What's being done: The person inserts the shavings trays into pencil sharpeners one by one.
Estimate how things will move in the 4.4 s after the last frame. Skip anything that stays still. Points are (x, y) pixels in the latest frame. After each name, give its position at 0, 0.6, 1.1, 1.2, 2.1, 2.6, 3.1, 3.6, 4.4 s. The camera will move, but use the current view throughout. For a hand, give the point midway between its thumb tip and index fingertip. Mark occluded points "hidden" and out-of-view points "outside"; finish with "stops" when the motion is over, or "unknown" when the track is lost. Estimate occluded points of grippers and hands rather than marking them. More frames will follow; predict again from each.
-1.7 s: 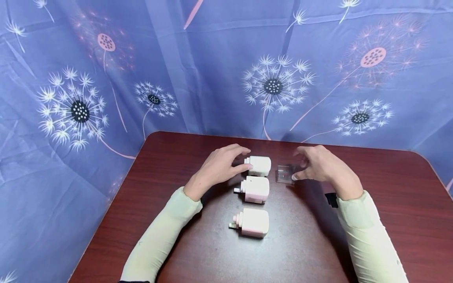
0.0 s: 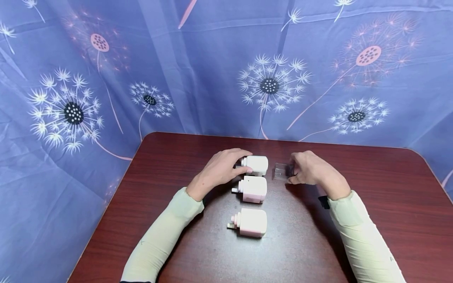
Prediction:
transparent gray shavings tray: (282, 172) (279, 172) (277, 171) (277, 171) (274, 170) (273, 171) (272, 171) stops
right hand: (293, 176) (292, 176) (288, 176) (287, 176) (284, 176) (281, 177) (279, 176) (276, 175) (273, 174)

